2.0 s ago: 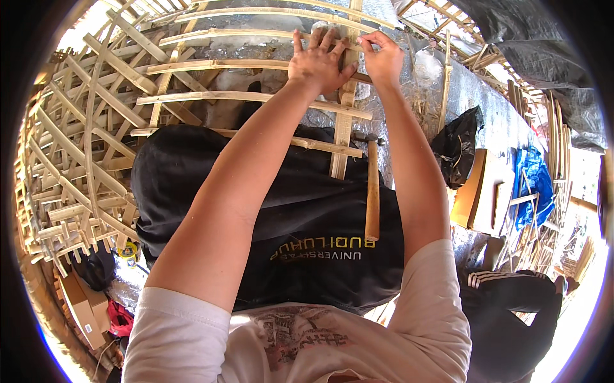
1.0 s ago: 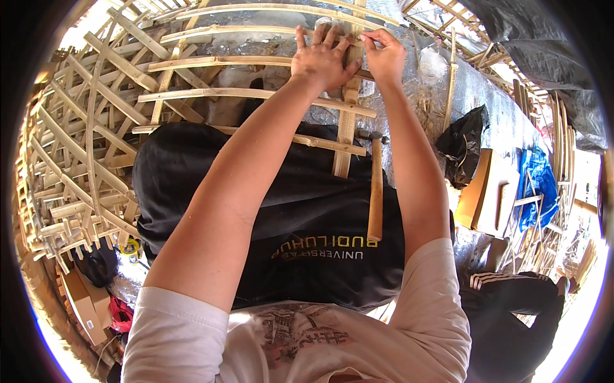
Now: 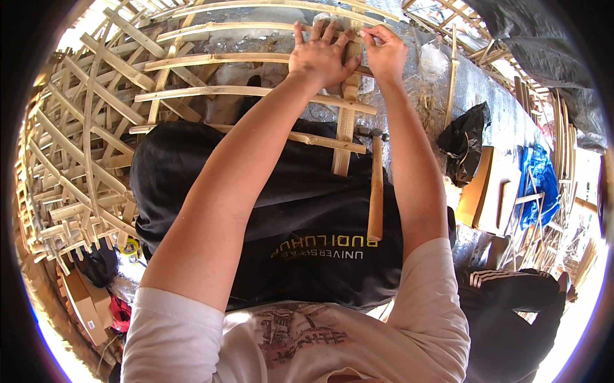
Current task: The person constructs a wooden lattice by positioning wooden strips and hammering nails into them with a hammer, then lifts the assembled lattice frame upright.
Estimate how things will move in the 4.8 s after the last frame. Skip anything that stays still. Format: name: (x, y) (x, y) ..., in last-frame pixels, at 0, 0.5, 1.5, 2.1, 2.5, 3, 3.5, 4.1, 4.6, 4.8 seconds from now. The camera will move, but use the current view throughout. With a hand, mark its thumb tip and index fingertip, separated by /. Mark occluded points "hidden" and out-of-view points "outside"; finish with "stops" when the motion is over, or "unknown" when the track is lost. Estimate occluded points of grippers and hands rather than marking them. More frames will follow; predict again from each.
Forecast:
left hand: (356, 56)/(348, 29) (355, 46)/(353, 20) (355, 32)/(353, 32) (364, 39)/(355, 34) (362, 39)/(355, 35) (361, 40)/(355, 36) (361, 39)/(356, 35) stops
right hand: (362, 32)/(365, 31) (362, 33)/(364, 31) (379, 40)/(379, 25) (386, 37)/(387, 37) (387, 33)/(388, 35) (396, 11)/(402, 25) (386, 8)/(402, 15) (382, 14)/(403, 18) (387, 29)/(390, 34) (385, 27)/(389, 31)

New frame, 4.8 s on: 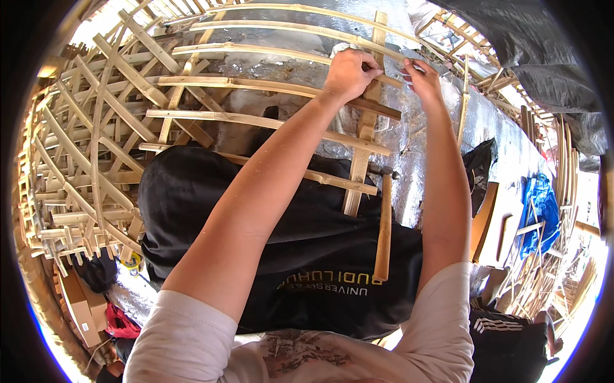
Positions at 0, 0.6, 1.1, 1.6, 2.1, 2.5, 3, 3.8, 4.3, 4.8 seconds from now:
right hand: (403, 60)/(406, 63) (403, 59)/(408, 61) (406, 48)/(426, 46) (406, 56)/(410, 55) (407, 58)/(409, 57) (415, 64)/(418, 62) (394, 87)/(396, 80) (393, 87)/(397, 80) (397, 75)/(389, 53) (400, 87)/(383, 66)

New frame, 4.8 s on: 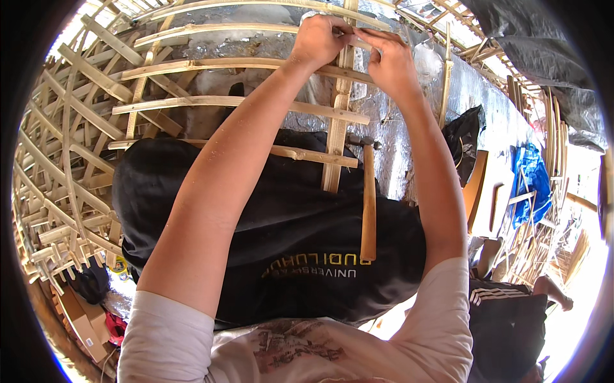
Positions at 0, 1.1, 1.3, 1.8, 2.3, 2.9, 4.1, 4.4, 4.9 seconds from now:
hammer with wooden handle: (369, 193) (369, 193) (369, 194) (384, 187) (439, 123) (409, 65) (400, 71) stops
right hand: (376, 52)/(356, 31) (361, 165)/(379, 160) (364, 175)/(379, 162) (375, 167)/(371, 171) (429, 118)/(425, 117) (393, 53)/(398, 50) (389, 57)/(392, 56) stops

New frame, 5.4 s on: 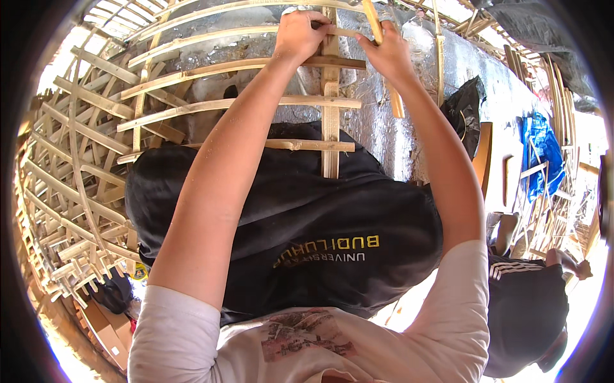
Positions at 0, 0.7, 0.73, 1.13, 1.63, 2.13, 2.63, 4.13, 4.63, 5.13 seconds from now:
hammer with wooden handle: (381, 43) (372, 41) (371, 41) (372, 41) (370, 41) (381, 38) (393, 51) (404, 64) (407, 61) (400, 63)
left hand: (337, 27)/(329, 23) (308, 13)/(295, 9) (305, 13)/(287, 9) (300, 15)/(274, 13) (296, 19)/(272, 7) (304, 17)/(278, 12) (317, 19)/(283, 6) unknown
right hand: (357, 36)/(378, 30) (347, 31)/(368, 30) (347, 32)/(367, 30) (348, 31)/(368, 29) (349, 32)/(362, 32) (360, 27)/(373, 31) (375, 45)/(388, 46) (388, 59)/(398, 60) (391, 55)/(401, 58) (386, 56)/(394, 60)

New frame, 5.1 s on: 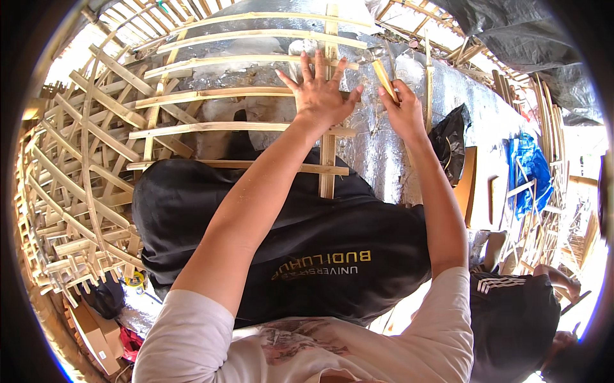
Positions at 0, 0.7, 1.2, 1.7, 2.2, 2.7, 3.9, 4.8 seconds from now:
hammer with wooden handle: (392, 95) (377, 74) (380, 59) (371, 76) (374, 82) (377, 80) (376, 71) (380, 63)
right hand: (380, 89)/(387, 92) (369, 66)/(373, 69) (369, 53)/(374, 58) (364, 67)/(369, 71) (370, 65)/(373, 71) (367, 69)/(373, 69) (369, 62)/(372, 65) (371, 56)/(377, 55)

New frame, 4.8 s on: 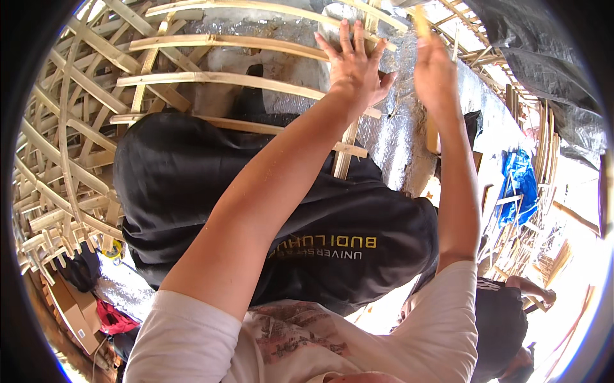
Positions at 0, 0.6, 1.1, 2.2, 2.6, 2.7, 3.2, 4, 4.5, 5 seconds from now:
hammer with wooden handle: (426, 53) (425, 50) (424, 55) (404, 66) (423, 51) (418, 57) (425, 56) (423, 101) (436, 66) (421, 53)
thin pale bamboo strip: (273, 8) (273, 8) (273, 8) (273, 8) (273, 8) (273, 8) (273, 8) (273, 8) (289, 8) (275, 6)
right hand: (420, 43)/(423, 43) (415, 47)/(420, 46) (416, 48)/(419, 52) (405, 55)/(409, 55) (410, 49)/(413, 51) (409, 49)/(413, 52) (410, 54)/(411, 58) (423, 73)/(415, 85) (425, 55)/(425, 58) (417, 60)/(417, 60)

